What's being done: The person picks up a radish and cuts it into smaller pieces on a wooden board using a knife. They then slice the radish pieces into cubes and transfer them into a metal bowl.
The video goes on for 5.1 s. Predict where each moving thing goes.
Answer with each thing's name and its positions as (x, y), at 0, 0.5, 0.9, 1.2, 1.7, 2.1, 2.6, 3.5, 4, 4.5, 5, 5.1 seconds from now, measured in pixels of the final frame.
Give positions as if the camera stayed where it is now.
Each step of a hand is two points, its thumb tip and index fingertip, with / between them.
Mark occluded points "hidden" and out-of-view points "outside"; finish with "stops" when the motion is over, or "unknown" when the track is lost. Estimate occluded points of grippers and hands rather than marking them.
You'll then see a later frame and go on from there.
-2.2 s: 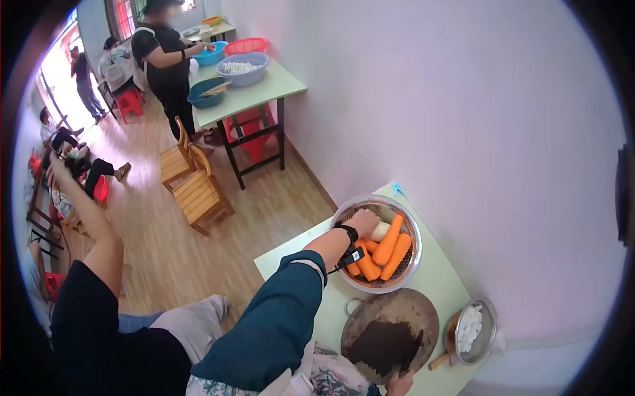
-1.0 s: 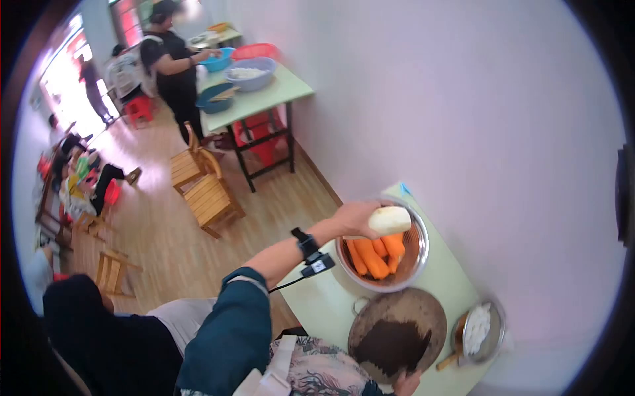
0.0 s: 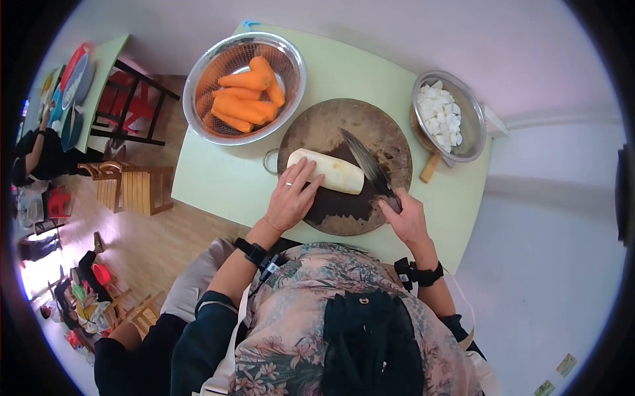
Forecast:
dark kitchen cleaver: (370, 168) (352, 161) (362, 170) (376, 162) (396, 156) (386, 162) (387, 158) (373, 161) (371, 159) (368, 150) (356, 140) (356, 140)
peeled white radish: (326, 172) (326, 171) (328, 172) (335, 164) (353, 152) (353, 147) (357, 166) (356, 164) (355, 163) stops
left hand: (311, 194)/(321, 176) (313, 187)/(313, 173) (324, 182)/(302, 149) (337, 169)/(309, 132) (355, 138)/(335, 112) (348, 136)/(325, 113) (340, 143)/(336, 127) (351, 166)/(355, 156) stops
right hand: (381, 203)/(389, 196) (371, 191)/(378, 180) (376, 201)/(383, 193) (386, 196)/(392, 191) (400, 187)/(404, 187) (392, 193)/(400, 194) (393, 188)/(399, 188) (385, 193)/(392, 189) (384, 192)/(395, 191) (383, 180)/(396, 181) (369, 167)/(382, 168) (369, 168)/(382, 169)

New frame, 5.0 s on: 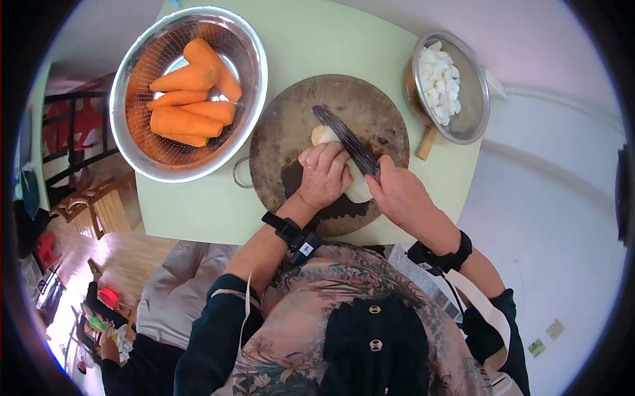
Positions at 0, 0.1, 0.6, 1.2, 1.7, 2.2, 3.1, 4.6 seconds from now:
dark kitchen cleaver: (347, 141) (347, 141) (345, 135) (345, 142) (378, 184) (364, 175) (368, 198) (369, 184)
peeled white radish: (342, 163) (342, 164) (343, 164) (344, 163) (348, 162) (349, 162) (350, 165) (368, 142)
left hand: (342, 167)/(348, 153) (342, 168)/(348, 154) (349, 158)/(348, 145) (344, 158)/(345, 150) (344, 157)/(348, 150) (346, 159)/(350, 149) (341, 171)/(337, 159) (328, 156)/(287, 134)
right hand: (368, 177)/(383, 176) (368, 178)/(383, 177) (360, 172)/(375, 168) (357, 177)/(374, 176) (387, 220)/(397, 213) (369, 206)/(380, 200) (381, 239)/(391, 235) (392, 205)/(392, 206)

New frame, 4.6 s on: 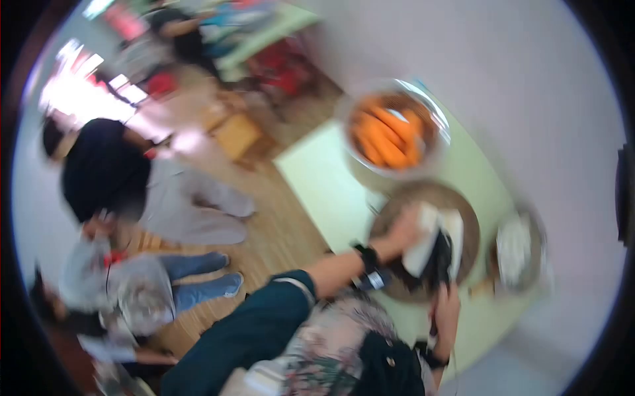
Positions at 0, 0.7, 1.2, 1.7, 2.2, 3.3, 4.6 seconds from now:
dark kitchen cleaver: (440, 261) (438, 268) (442, 276) (474, 296) (472, 280) (455, 245) (450, 232)
peeled white radish: (453, 241) (453, 241) (453, 240) (439, 244) (442, 248) (443, 245) (442, 242)
white radish half: (421, 239) (417, 222) (415, 204) stops
left hand: (425, 235)/(416, 204) (423, 214)/(416, 186) (450, 230)/(461, 221) (444, 253)/(450, 255) (429, 261)/(449, 257) (434, 243)/(446, 236) (431, 248)/(446, 238)
right hand: (442, 285)/(440, 291) (434, 294)/(433, 297) (440, 304)/(436, 310) (459, 320)/(454, 324) (458, 306)/(457, 305) (447, 269)/(452, 276) (443, 254)/(448, 261)

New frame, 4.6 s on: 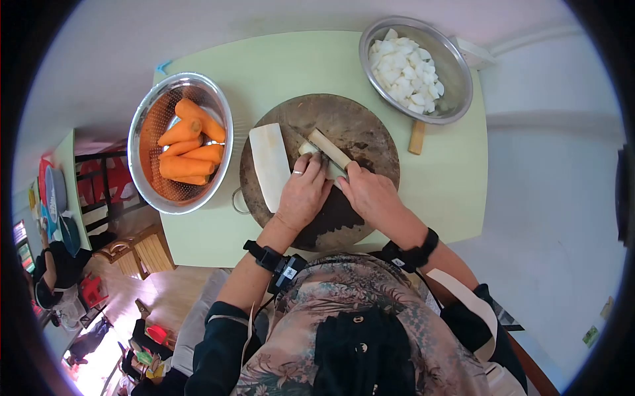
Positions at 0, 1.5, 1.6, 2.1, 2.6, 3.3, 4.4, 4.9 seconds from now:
dark kitchen cleaver: (322, 153) (356, 180) (356, 191) (351, 189) (354, 188) (311, 217) (300, 214) (290, 214)
white radish half: (270, 166) (270, 166) (270, 166) (274, 166) (282, 191) (299, 208) stops
left hand: (327, 183)/(327, 161) (332, 186)/(324, 161) (307, 182)/(296, 157) (284, 178)/(260, 155) (271, 206)/(277, 185) (292, 229)/(291, 214) (295, 223)/(290, 211) (296, 223)/(291, 214)
right hand: (340, 181)/(354, 178) (377, 217)/(390, 213) (377, 227)/(390, 222) (373, 217)/(385, 212) (376, 211)/(385, 206) (346, 239)/(357, 228) (336, 230)/(349, 220) (324, 230)/(337, 221)

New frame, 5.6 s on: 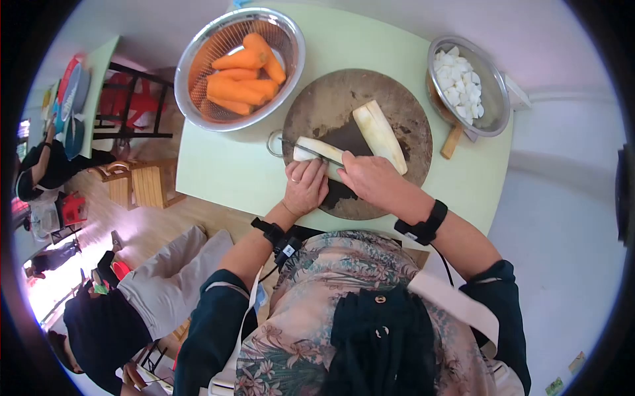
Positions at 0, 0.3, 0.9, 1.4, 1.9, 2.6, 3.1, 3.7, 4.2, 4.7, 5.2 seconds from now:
dark kitchen cleaver: (317, 154) (319, 153) (343, 169) (376, 169) (408, 172) (422, 166) (428, 172) (424, 172) (404, 163) (404, 159) (401, 158)
peeled white radish: (380, 138) (380, 138) (380, 138) (380, 138) (380, 138) (380, 138) (381, 139) (320, 153) (318, 155) (316, 155) (312, 156)
white radish half: (330, 161) (330, 160) (334, 161) (334, 161) (335, 159) (279, 113) (247, 77) stops
left hand: (323, 179)/(326, 162) (323, 179)/(325, 163) (324, 179)/(325, 164) (321, 185)/(331, 164) (326, 179)/(348, 156) (276, 134)/(286, 101) (368, 147)/(401, 138) (323, 173)/(326, 144) (317, 176)/(320, 147) (319, 164)/(317, 147) (318, 168)/(317, 152)
right hand: (341, 174)/(354, 169) (338, 172)/(351, 166) (374, 200)/(388, 196) (393, 208)/(401, 202) (413, 208)/(416, 211) (424, 201)/(426, 208) (427, 207)/(430, 206) (425, 207)/(429, 205) (410, 194)/(417, 196) (410, 189)/(417, 190) (410, 187)/(416, 184)

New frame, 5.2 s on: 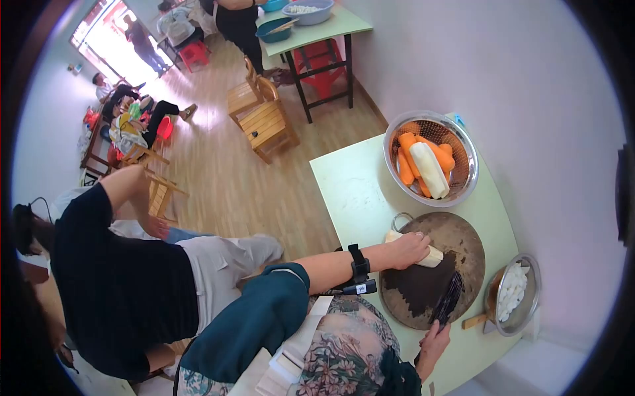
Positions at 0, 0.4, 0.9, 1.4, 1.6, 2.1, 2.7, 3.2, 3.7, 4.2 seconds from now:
dark kitchen cleaver: (447, 301) (446, 299) (445, 299) (447, 299) (446, 298) (447, 299) (443, 282) (445, 284) (450, 275) (439, 295)
peeled white radish: (414, 249) (413, 245) (419, 243) (415, 246) (418, 244) (420, 269) stops
white radish quarter strip: hidden (413, 256) (422, 219) (417, 177) stops
left hand: (408, 259)/(419, 250) (404, 262)/(416, 255) (415, 223)/(423, 219) (413, 260)/(424, 253) (415, 252)/(427, 243) (411, 276)/(432, 265) (423, 278)/(434, 274) (423, 277)/(436, 272) (425, 276)/(441, 272) (425, 276)/(435, 272)
right hand: (436, 321)/(438, 324) (434, 320)/(436, 324) (431, 321)/(434, 325) (434, 321)/(436, 325) (433, 319)/(436, 326) (432, 320)/(437, 327) (432, 309)/(438, 315) (434, 312)/(440, 318) (437, 299)/(441, 305) (428, 322)/(433, 328)

